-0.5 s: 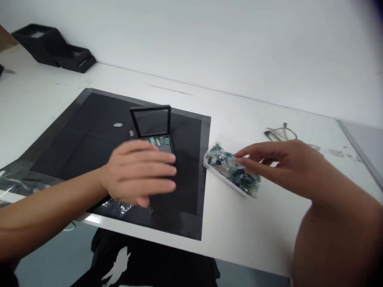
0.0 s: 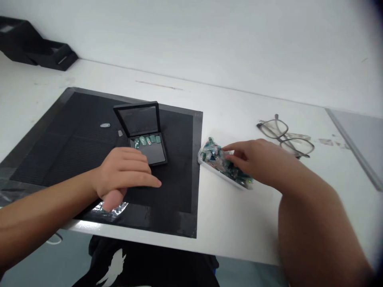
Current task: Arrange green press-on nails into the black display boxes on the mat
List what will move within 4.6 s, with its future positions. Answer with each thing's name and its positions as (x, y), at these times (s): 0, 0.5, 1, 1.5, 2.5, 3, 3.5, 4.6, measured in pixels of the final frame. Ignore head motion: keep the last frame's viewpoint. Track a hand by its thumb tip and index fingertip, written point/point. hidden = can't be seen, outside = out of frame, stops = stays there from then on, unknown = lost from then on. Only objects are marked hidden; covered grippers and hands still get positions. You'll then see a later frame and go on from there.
clear plastic tub of press-on nails: (226, 164) (226, 165) (217, 162) stops
small jeweled green press-on nail: hidden hidden hidden hidden hidden (205, 152) (213, 141) (167, 194)
left hand: (112, 212)/(159, 185) (104, 193)/(154, 176) (106, 197)/(155, 176) (122, 188)/(155, 173) (136, 174)/(154, 174) (136, 175)/(154, 173) (134, 178)/(154, 175) (155, 193)/(159, 193)
right hand: (229, 157)/(222, 154) (213, 154)/(208, 152) (203, 159)/(205, 163) (202, 159)/(199, 156) (203, 159)/(200, 159) (204, 155)/(207, 157) (210, 144)/(220, 155) (169, 192)/(163, 195)

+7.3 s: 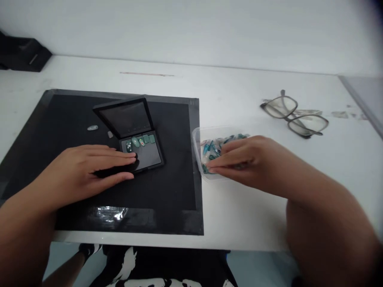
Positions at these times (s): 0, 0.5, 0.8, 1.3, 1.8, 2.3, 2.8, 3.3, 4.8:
green press-on nail with white star: hidden hidden hidden hidden (223, 224) hidden (180, 252) (151, 278) hidden
left hand: (129, 179)/(136, 160) (124, 171)/(134, 152) (124, 173)/(136, 151) (125, 173)/(136, 160) (133, 189)/(131, 185) (129, 203)/(127, 204) (138, 222)/(145, 217) (149, 255)/(149, 253) (138, 223)/(139, 224)
right hand: (217, 166)/(210, 171) (210, 167)/(202, 168) (214, 164)/(206, 164) (222, 165)/(213, 162) (215, 198)/(213, 205) unknown

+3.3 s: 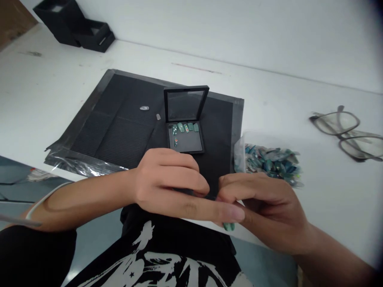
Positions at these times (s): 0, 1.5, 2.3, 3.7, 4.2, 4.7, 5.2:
clear plastic tub of press-on nails: (268, 161) (268, 161) (268, 161) (268, 161) (268, 161) (288, 168) (262, 164)
green press-on nail with white star: (229, 226) hidden (184, 185) hidden (183, 137) stops
left hand: (222, 211)/(214, 213) (200, 189)/(199, 190) (161, 126)/(154, 143) (167, 131)/(167, 143) (165, 136)/(176, 147) (306, 178)/(280, 177) (274, 177)/(268, 174)
right hand: (223, 210)/(218, 217) (202, 195)/(197, 186) (181, 182)/(176, 173) (183, 146)/(182, 140) (238, 168)/(233, 152) (367, 128)/(316, 136) (332, 137)/(309, 158)

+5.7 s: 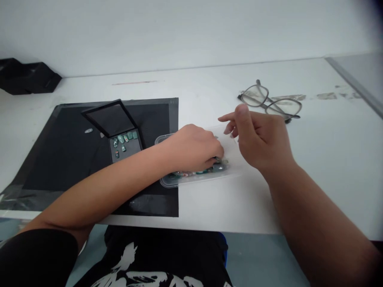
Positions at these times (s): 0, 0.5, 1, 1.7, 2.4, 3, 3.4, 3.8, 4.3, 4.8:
clear plastic tub of press-on nails: (196, 160) (191, 158) (191, 158) (212, 133) stops
long pale green press-on nail: hidden hidden hidden (217, 147) (223, 144) (215, 147) (234, 155) (181, 210) (159, 217) (160, 144)
left hand: (210, 155)/(209, 160) (204, 150)/(200, 151) (203, 150)/(201, 154) (204, 141)/(214, 144) (205, 135)/(217, 134) (204, 142)/(212, 142) (214, 146)/(233, 147) (155, 218)/(166, 209) (127, 230)/(130, 222) (65, 150)/(90, 139)
right hand: (236, 103)/(224, 134) (235, 105)/(221, 130) (233, 108)/(222, 134) (231, 111)/(224, 135) (227, 119)/(221, 136) (223, 124)/(216, 133) (225, 134)/(220, 120) unknown

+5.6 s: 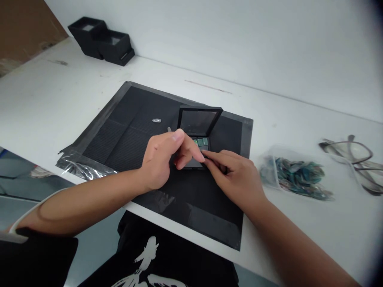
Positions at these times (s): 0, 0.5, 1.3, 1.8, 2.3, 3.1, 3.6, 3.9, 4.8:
left hand: (179, 126)/(203, 162) (185, 129)/(206, 166) (208, 167)/(215, 161) (200, 161)/(193, 154) (200, 167)/(208, 169) (201, 170)/(211, 174) (201, 175)/(208, 179) (197, 167)/(207, 174) (199, 171)/(206, 175)
right hand: (207, 159)/(201, 152) (200, 159)/(198, 154) (209, 161)/(203, 146) (295, 169)/(279, 150) (292, 186)/(287, 184) (300, 177)/(286, 173) (290, 179)/(293, 182) (302, 179)/(300, 178) (315, 170)/(301, 168)

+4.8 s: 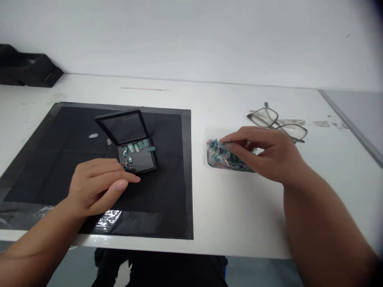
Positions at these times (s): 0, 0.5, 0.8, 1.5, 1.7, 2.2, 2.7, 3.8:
glossy dark green press-on nail: (226, 145) (249, 157) (254, 159) (257, 188) (237, 183) (209, 191) (193, 188) (193, 207)
left hand: (124, 179)/(137, 180) (125, 178)/(137, 181) (127, 179)/(137, 181) (129, 174)/(136, 180) (129, 177)/(135, 182) (192, 214)/(196, 186) (196, 199)/(195, 181) (200, 223)/(195, 199)
right hand: (228, 145)/(219, 145) (240, 158)/(246, 152) (242, 157)/(249, 152) (243, 182)/(245, 177) (229, 180)/(227, 177) (201, 185)/(199, 193) (189, 184)/(186, 196) (200, 205)/(185, 203)

